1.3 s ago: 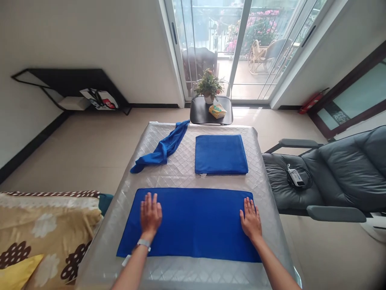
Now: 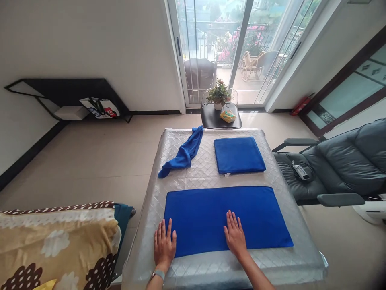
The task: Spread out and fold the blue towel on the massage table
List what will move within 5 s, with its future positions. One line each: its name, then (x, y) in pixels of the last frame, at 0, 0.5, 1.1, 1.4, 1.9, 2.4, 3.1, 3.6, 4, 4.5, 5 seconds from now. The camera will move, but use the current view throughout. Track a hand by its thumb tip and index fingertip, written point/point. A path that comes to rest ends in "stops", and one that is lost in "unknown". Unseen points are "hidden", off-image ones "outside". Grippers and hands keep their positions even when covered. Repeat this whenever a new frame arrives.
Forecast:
left hand: (174, 232)/(170, 219) (173, 232)/(169, 219) (174, 231)/(170, 219) (174, 231)/(171, 219) (173, 232)/(170, 219) (173, 232)/(170, 219) (222, 218)/(224, 206) (174, 237)/(170, 225) (171, 233)/(161, 223) (216, 213)/(211, 200) (180, 214)/(171, 204)
right hand: (226, 227)/(227, 214) (272, 226)/(275, 213) (268, 224)/(272, 212) (222, 219)/(223, 206) (262, 212)/(266, 202) (265, 212)/(269, 201) stops

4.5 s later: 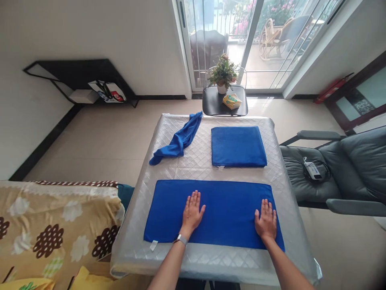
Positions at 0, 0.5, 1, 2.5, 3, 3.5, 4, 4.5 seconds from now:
left hand: (203, 206)/(200, 192) (168, 203)/(160, 192) (166, 203)/(160, 192) (164, 203)/(158, 192) (164, 202)/(160, 191) (219, 195)/(218, 182) (187, 188)/(182, 178) (170, 185)/(164, 177)
right hand: (258, 212)/(265, 200) (258, 211)/(264, 201) (258, 211)/(265, 200) (257, 191)/(260, 180) (257, 191)/(260, 180) (258, 192)/(260, 180) (257, 192)/(260, 180) (248, 191)/(253, 179)

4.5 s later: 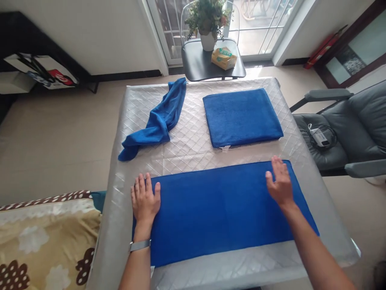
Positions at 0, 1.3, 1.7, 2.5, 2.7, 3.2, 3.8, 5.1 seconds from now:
left hand: (159, 184)/(148, 174) (182, 183)/(174, 167) (219, 197)/(209, 180) (153, 213)/(141, 199) (150, 213)/(140, 199) (162, 216)/(148, 200) (233, 223)/(223, 202) (241, 245)/(231, 220)
right hand: (267, 173)/(273, 156) (277, 172)/(277, 157) (281, 173)/(283, 159) (221, 198)/(224, 181) (256, 189)/(261, 173) (278, 192)/(284, 175) (230, 218)/(230, 202) (226, 227)/(223, 213)

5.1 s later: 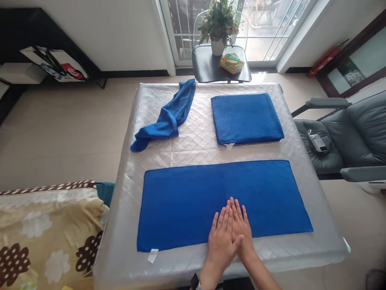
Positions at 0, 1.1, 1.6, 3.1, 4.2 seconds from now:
left hand: (240, 234)/(232, 211) (185, 238)/(172, 223) (207, 225)/(200, 207) (151, 219)/(140, 205) (153, 214)/(143, 199)
right hand: (226, 218)/(225, 204) (269, 223)/(275, 208) (244, 219)/(250, 204) (275, 205)/(280, 190) (276, 197)/(279, 182)

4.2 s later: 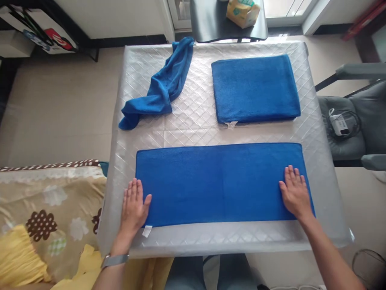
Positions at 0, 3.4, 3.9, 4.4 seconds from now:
left hand: (149, 195)/(138, 180) (209, 166)/(213, 146) unknown
right hand: (280, 183)/(287, 167) (228, 237)/(212, 223) (324, 194)/(333, 175) (340, 137)/(333, 125)

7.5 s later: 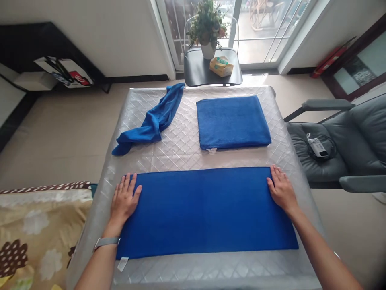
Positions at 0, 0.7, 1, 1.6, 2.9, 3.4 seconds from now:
left hand: (141, 186)/(137, 174) (200, 188)/(200, 173) (161, 183)/(158, 170) (161, 185)/(159, 173) (152, 184)/(151, 171) (154, 184)/(150, 171)
right hand: (268, 179)/(270, 165) (207, 186)/(204, 172) (236, 183)/(235, 169) (267, 181)/(274, 167) (247, 182)/(247, 167) (264, 179)/(269, 164)

